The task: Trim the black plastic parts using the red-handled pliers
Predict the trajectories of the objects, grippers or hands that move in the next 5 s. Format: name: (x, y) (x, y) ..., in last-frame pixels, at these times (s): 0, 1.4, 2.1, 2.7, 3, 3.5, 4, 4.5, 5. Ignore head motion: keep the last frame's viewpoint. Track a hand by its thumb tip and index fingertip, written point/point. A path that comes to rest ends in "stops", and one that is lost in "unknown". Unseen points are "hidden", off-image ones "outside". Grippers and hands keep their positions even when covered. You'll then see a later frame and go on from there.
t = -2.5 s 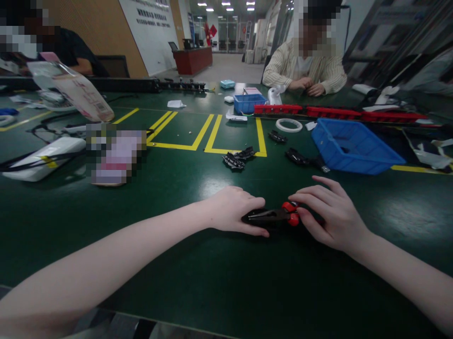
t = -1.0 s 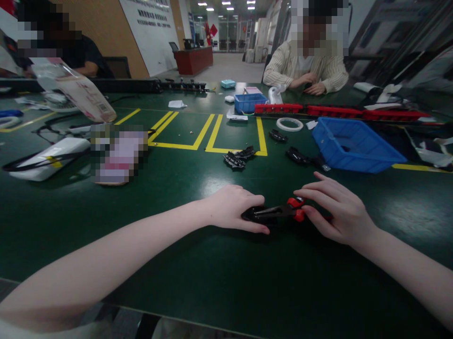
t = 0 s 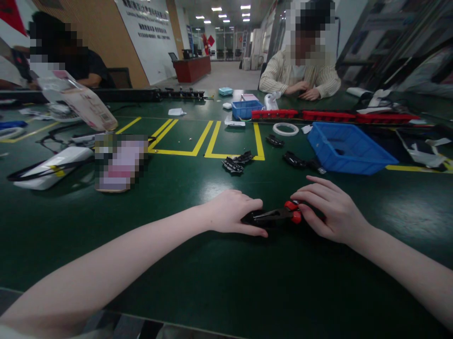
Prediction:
right hand: (301, 207)/(292, 202) (300, 207)/(288, 205) (300, 207)/(290, 205) (300, 209)/(290, 203) (299, 210)/(290, 204) (296, 211)/(289, 206) (292, 223)/(286, 205) (289, 222)/(282, 204) (294, 219)/(287, 203)

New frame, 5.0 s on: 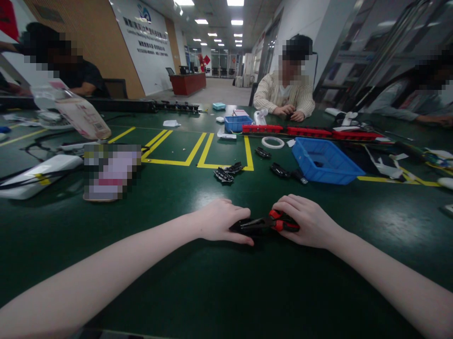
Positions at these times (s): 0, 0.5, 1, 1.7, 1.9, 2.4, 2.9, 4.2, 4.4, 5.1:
right hand: (279, 226)/(272, 211) (278, 226)/(273, 212) (279, 223)/(272, 209) (278, 226)/(274, 211) (279, 226)/(274, 212) (277, 226)/(274, 212) (278, 226)/(275, 214) (278, 226)/(274, 214) (278, 226)/(273, 215) (274, 235)/(274, 214)

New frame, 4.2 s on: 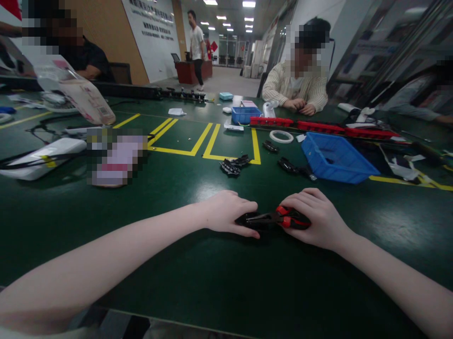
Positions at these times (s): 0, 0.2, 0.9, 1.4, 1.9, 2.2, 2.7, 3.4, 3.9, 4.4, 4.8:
red-handled needle-nose pliers: (282, 218) (282, 218) (284, 218) (284, 218) (286, 218) (297, 215) (287, 212) (297, 199) (287, 207) (291, 206) (292, 205)
black plastic part: (248, 221) (248, 221) (248, 222) (248, 222) (247, 223) (240, 215) (230, 215) (248, 203) (257, 206) stops
left hand: (259, 239)/(247, 218) (258, 239)/(247, 217) (258, 241)/(247, 218) (258, 240)/(249, 218) (256, 243)/(245, 221) (245, 229)/(241, 212) (236, 226)/(231, 214) (258, 214)/(242, 206) (265, 216)/(251, 205) stops
right hand: (284, 221)/(281, 209) (284, 221)/(281, 209) (280, 230)/(281, 209) (281, 229)/(282, 209) (283, 228)/(285, 206) (290, 227)/(295, 203) (282, 233)/(286, 204) (292, 208)/(296, 193) (285, 217)/(286, 197) (288, 214)/(289, 194) (290, 214)/(290, 194)

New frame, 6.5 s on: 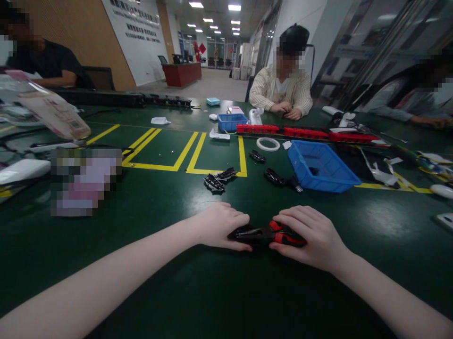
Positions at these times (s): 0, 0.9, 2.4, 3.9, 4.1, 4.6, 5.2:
right hand: (273, 243)/(274, 222) (274, 242)/(274, 220) (274, 245)/(274, 221) (274, 242)/(273, 220) (274, 242)/(273, 220) (271, 245)/(271, 221) (279, 230)/(276, 221)

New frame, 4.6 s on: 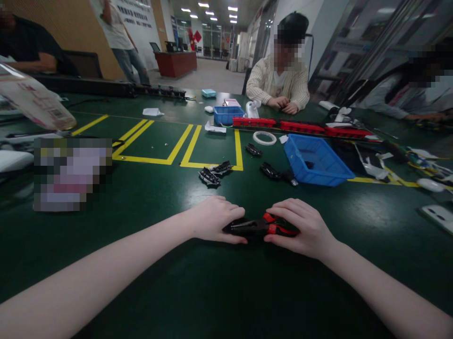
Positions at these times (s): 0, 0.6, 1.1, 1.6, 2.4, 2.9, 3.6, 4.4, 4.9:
red-handled needle-nose pliers: (268, 224) (271, 222) (268, 222) (274, 208) (274, 193) (270, 205) (273, 193) (281, 200) (282, 218)
black plastic part: (237, 228) (239, 227) (239, 227) (239, 225) (247, 212) (246, 215) stops
left hand: (246, 244)/(235, 225) (249, 244)/(234, 224) (250, 239)/(230, 228) (248, 241)/(233, 225) (258, 222)/(243, 217) (256, 225)/(239, 216) (254, 229)/(240, 218) stops
right hand: (266, 237)/(267, 214) (275, 223)/(271, 214) (271, 218)/(267, 216) (268, 222)/(269, 206) (280, 192)/(267, 185) (267, 207)/(263, 195) (266, 198)/(269, 188) (285, 211)/(287, 191) (288, 226)/(285, 201)

